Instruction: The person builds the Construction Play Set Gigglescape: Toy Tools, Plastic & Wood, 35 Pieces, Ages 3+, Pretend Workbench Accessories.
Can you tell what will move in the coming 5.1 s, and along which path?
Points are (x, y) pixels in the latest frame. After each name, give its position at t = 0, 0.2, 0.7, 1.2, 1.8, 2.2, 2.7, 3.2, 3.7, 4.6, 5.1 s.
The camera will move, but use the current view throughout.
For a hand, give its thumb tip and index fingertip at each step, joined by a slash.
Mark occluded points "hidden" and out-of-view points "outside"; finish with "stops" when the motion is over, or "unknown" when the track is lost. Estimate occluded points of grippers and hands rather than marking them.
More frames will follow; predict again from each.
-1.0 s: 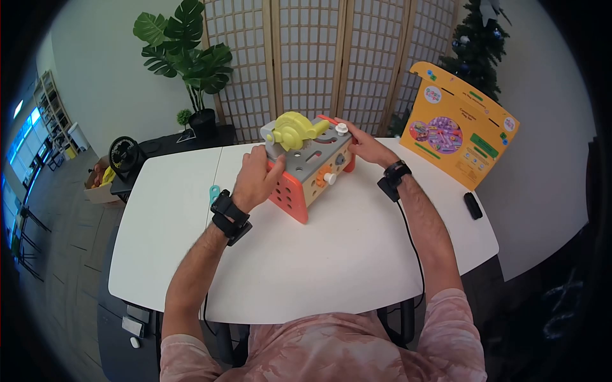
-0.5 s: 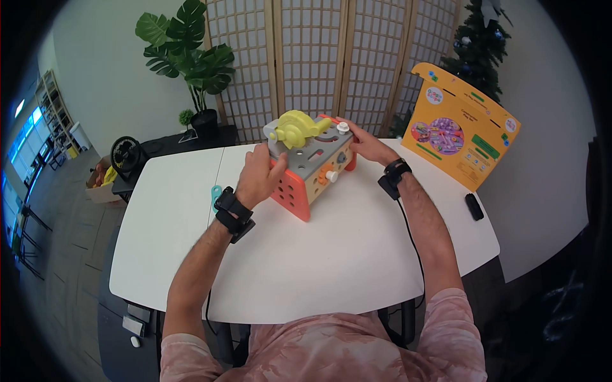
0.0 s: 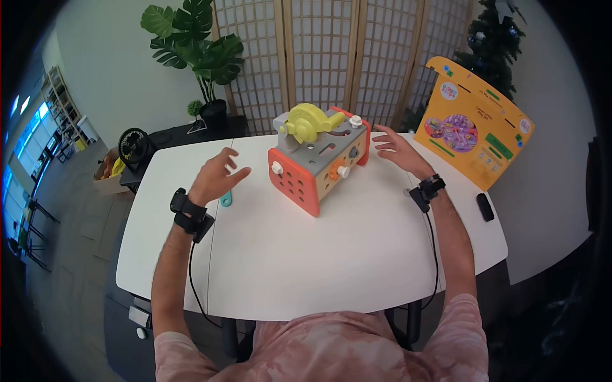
teal three-hole strip: (227, 195) (227, 195) (237, 183) (305, 166) (312, 163) stops
left hand: (249, 170)/(234, 155) (234, 190)/(214, 189) (231, 195)/(218, 191) (293, 174)/(287, 160) (298, 170)/(295, 156) (297, 169)/(293, 158) (294, 170)/(291, 156) (294, 172)/(291, 158) (295, 173)/(291, 158) (294, 173)/(291, 158) (270, 185)/(264, 172)
right hand: (378, 152)/(375, 125) (392, 161)/(384, 144) (398, 167)/(390, 158) (355, 166)/(345, 156) (335, 169)/(329, 156) (335, 167)/(329, 155) (335, 168)/(330, 153) (337, 166)/(331, 153) (337, 166)/(331, 152) (338, 165)/(331, 150) (411, 157)/(405, 152)

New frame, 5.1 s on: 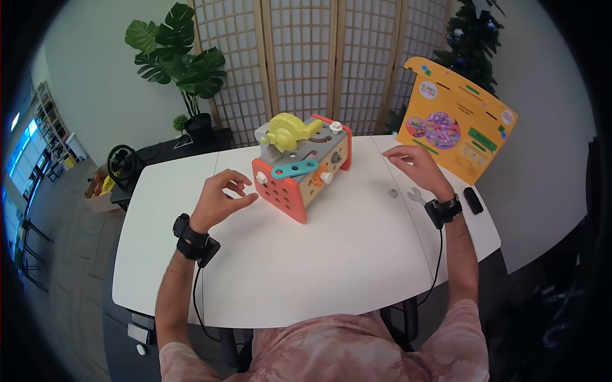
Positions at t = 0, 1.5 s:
left hand: (255, 195)/(249, 182) (252, 212)/(248, 207)
right hand: (392, 158)/(386, 153) (384, 190)/(372, 182)

